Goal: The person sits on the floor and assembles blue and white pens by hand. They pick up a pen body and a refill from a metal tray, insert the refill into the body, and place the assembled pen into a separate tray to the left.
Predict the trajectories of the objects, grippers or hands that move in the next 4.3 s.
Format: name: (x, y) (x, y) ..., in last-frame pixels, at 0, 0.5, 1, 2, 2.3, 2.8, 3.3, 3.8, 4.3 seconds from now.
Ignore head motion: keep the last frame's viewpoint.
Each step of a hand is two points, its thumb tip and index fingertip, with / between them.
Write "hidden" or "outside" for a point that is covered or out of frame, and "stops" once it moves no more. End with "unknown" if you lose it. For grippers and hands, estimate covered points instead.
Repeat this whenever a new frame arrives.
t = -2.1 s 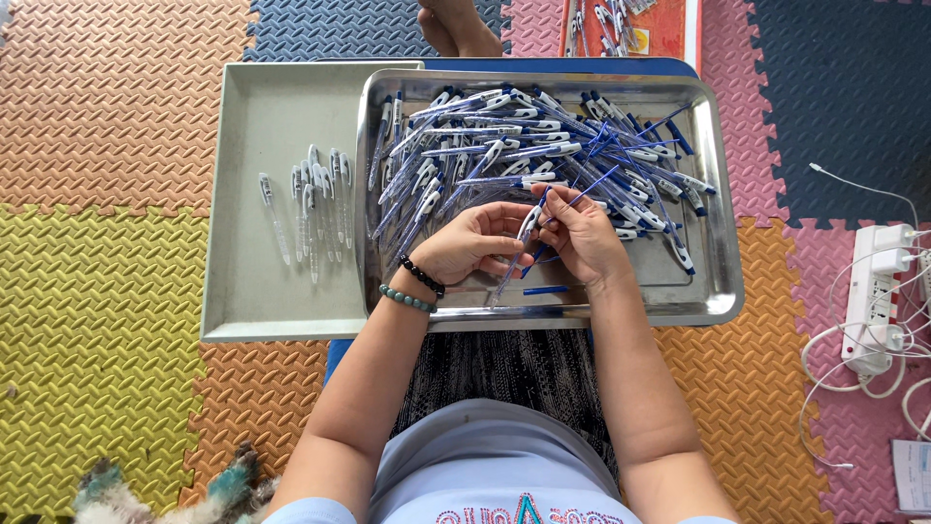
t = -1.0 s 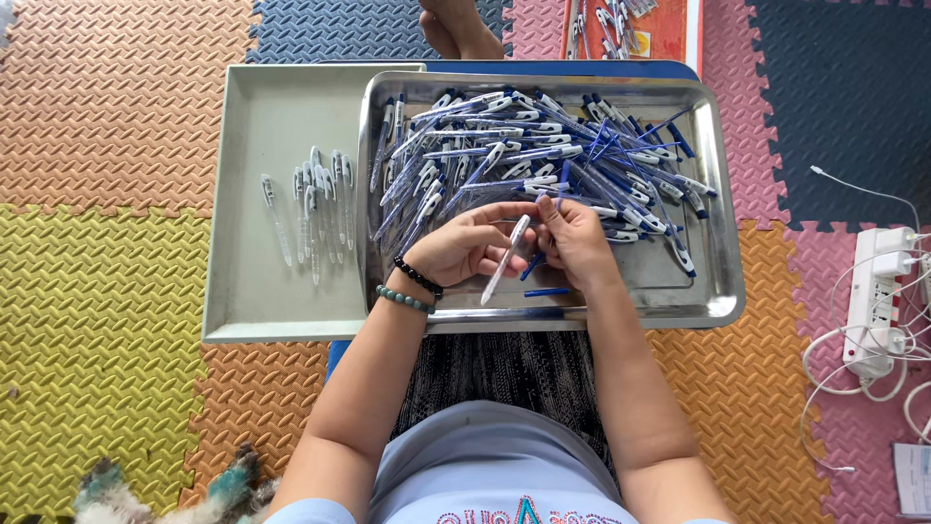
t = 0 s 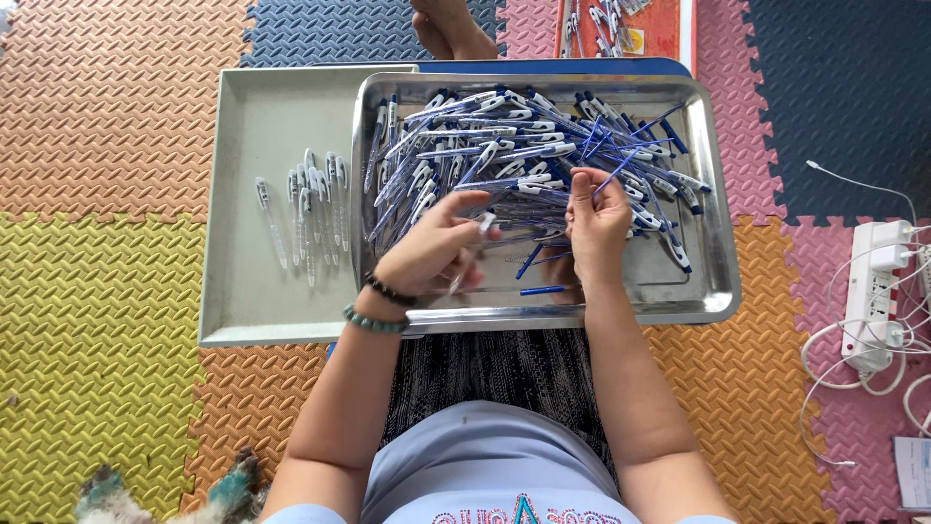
clear pen with white clip: (470, 253) (386, 245) (308, 238) stops
clear pen with white clip: hidden hidden hidden (515, 219) (515, 221) (516, 224) (515, 225) (520, 227) (526, 246)
thin blue refill: (611, 175) (609, 174) (618, 191) (576, 207) (573, 209) (573, 210) (566, 215) (598, 208) (595, 208)
left hand: (482, 237)/(487, 197) (312, 212)/(295, 185) (520, 243)/(519, 238) (520, 230)/(516, 190) (520, 230)/(517, 191) (521, 231)/(515, 192) (524, 232)/(518, 193) (524, 239)/(528, 198) (525, 264)/(540, 228)
right hand: (581, 173)/(575, 173) (563, 179)/(572, 173) (576, 177)/(583, 174) (531, 201)/(545, 203) (523, 204)/(539, 203) (519, 205)/(533, 204) (518, 205)/(531, 206) (553, 196)/(559, 192) (546, 189)/(539, 199)

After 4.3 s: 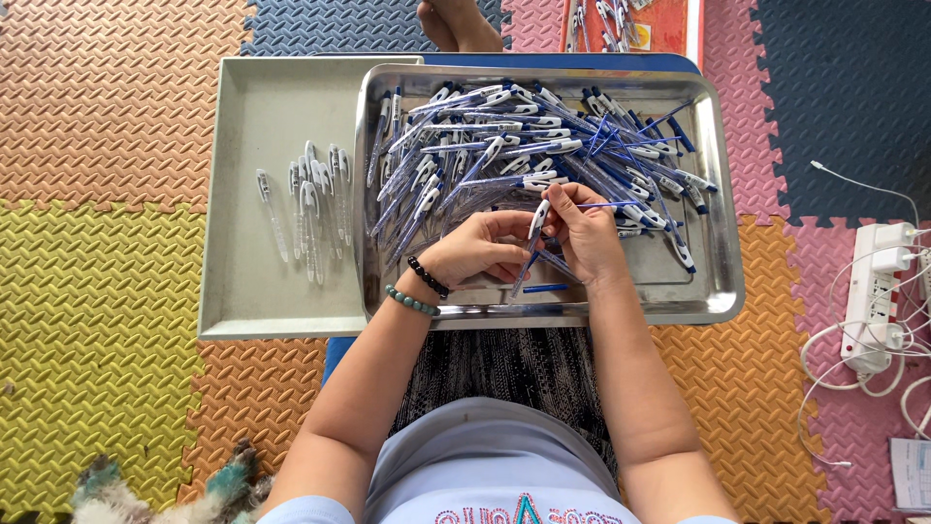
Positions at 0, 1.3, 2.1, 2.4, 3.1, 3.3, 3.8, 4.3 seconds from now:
clear pen with white clip: (531, 243) (521, 253) (470, 255) (485, 241) (463, 185) (405, 155) hidden hidden
thin blue refill: (601, 205) (601, 202) (649, 206) (649, 205) (620, 204) (620, 203) (614, 176) (653, 177)
blue refill with plunger: hidden hidden (572, 207) (570, 206) (543, 220) stops
left hand: (529, 261)/(545, 225) (516, 260)/(538, 193) (508, 239)/(518, 239) (506, 238)/(516, 237) (465, 180)/(473, 155) (411, 167)/(408, 131) (330, 187)/(317, 157) (572, 270)/(576, 278)
right hand: (551, 185)/(545, 195) (544, 188)/(542, 200) (619, 165)/(606, 178) (617, 166)/(605, 179) (567, 175)/(564, 184) (571, 172)/(568, 175) (575, 176)/(586, 163) (619, 169)/(624, 167)

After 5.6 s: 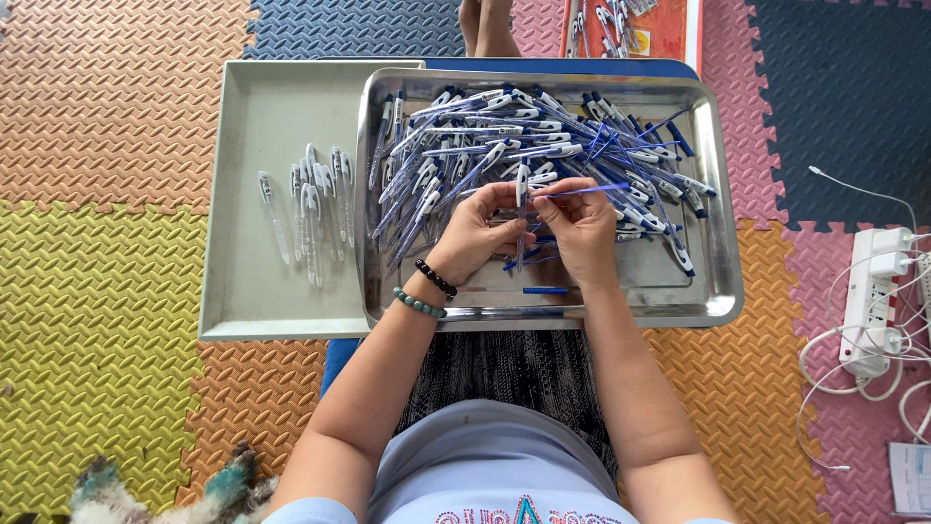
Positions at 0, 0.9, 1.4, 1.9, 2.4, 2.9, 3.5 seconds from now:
clear pen with white clip: (521, 214) (521, 215) (521, 218) (522, 217) (521, 219) (526, 226) (537, 236)
thin blue refill: (585, 191) (579, 199) (576, 202) (577, 202) (573, 206) (615, 198) (611, 198)
left hand: (527, 221)/(522, 188) (528, 223)/(522, 178) (528, 223)/(519, 181) (528, 224)/(517, 181) (529, 224)/(517, 182) (533, 235)/(533, 196) (540, 254)/(547, 219)
right hand: (535, 197)/(550, 190) (531, 198)/(543, 194) (527, 200)/(542, 198) (528, 199)/(542, 198) (527, 200)/(540, 200) (571, 187)/(570, 176) (564, 183)/(552, 188)

